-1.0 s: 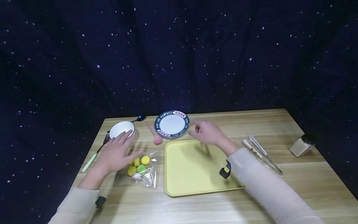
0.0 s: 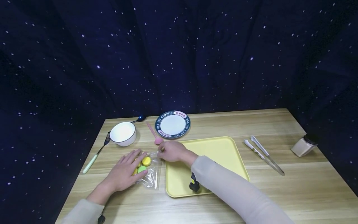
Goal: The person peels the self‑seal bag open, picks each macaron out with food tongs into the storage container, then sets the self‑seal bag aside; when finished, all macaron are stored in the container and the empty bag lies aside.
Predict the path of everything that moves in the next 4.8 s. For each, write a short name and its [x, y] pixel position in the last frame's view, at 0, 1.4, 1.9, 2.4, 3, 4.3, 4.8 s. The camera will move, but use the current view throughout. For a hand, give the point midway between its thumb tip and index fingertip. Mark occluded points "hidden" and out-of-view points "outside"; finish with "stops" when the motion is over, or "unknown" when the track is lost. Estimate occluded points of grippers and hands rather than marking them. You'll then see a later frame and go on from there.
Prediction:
right hand: [155, 152] [153, 151] [155, 153] [155, 160] [157, 159] [162, 158] [158, 158]

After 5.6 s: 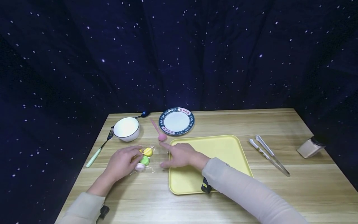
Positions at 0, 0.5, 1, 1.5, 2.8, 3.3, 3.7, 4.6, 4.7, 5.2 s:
white-tipped food tongs: [270, 155] [270, 155] [270, 155] hidden hidden [268, 152] [268, 149] [198, 141] [191, 144] [175, 150]
right hand: [157, 152] [157, 154] [156, 154] [156, 154] [225, 142] [263, 151] [263, 153] [199, 141] [193, 143] [175, 149]

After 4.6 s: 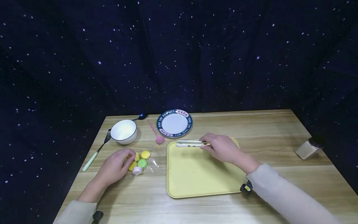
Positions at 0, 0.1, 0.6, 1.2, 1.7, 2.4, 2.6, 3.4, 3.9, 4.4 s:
white-tipped food tongs: [196, 144] [189, 147] [172, 152] [164, 151] [163, 151] [162, 152] [162, 151] [165, 151] [190, 147] [235, 148]
yellow macaron: [145, 155] [145, 155] [145, 155] [145, 155] [145, 155] [145, 154] [145, 154] [149, 155] [173, 148] [216, 147]
right hand: [197, 143] [191, 146] [173, 152] [165, 151] [164, 151] [164, 150] [164, 150] [167, 151] [192, 146] [235, 148]

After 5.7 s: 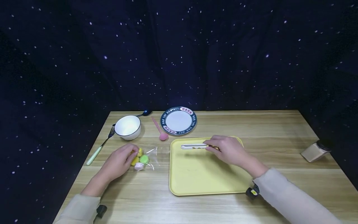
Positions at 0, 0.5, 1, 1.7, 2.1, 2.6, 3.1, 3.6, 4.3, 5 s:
white-tipped food tongs: [200, 146] [171, 154] [162, 155] [167, 152] [162, 154] [160, 156] [168, 152] [202, 145] [234, 147] [234, 146]
green macaron: [144, 159] [144, 159] [144, 159] [144, 159] [144, 159] [144, 159] [152, 156] [183, 145] [214, 147] [214, 147]
right hand: [201, 145] [174, 153] [164, 153] [168, 150] [165, 152] [162, 153] [171, 150] [203, 143] [232, 146] [233, 145]

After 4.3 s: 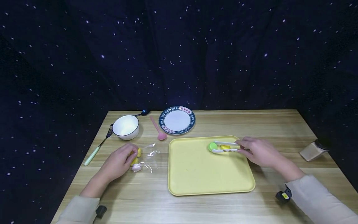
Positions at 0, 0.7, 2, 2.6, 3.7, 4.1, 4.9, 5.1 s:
white-tipped food tongs: [232, 147] [233, 146] [159, 151] [155, 151] [171, 153] [171, 152] [211, 145] [217, 145]
yellow macaron: [139, 152] [139, 152] [139, 152] [140, 151] [155, 155] [156, 153] [195, 145] [200, 146]
right hand: [231, 146] [232, 144] [162, 149] [156, 149] [172, 152] [173, 150] [211, 144] [216, 144]

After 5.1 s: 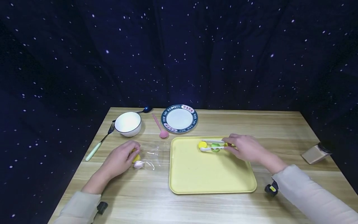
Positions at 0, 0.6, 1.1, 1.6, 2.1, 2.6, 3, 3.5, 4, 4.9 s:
white-tipped food tongs: [219, 145] [221, 144] [204, 146] [171, 156] [160, 160] [156, 158] [154, 158] [173, 150] [211, 147] [246, 156]
pale pink macaron: [138, 164] [138, 164] [138, 164] [138, 164] [138, 164] [137, 164] [141, 163] [158, 153] [195, 146] [229, 155]
right hand: [218, 144] [221, 143] [204, 144] [174, 154] [164, 156] [160, 156] [158, 155] [175, 149] [212, 146] [247, 157]

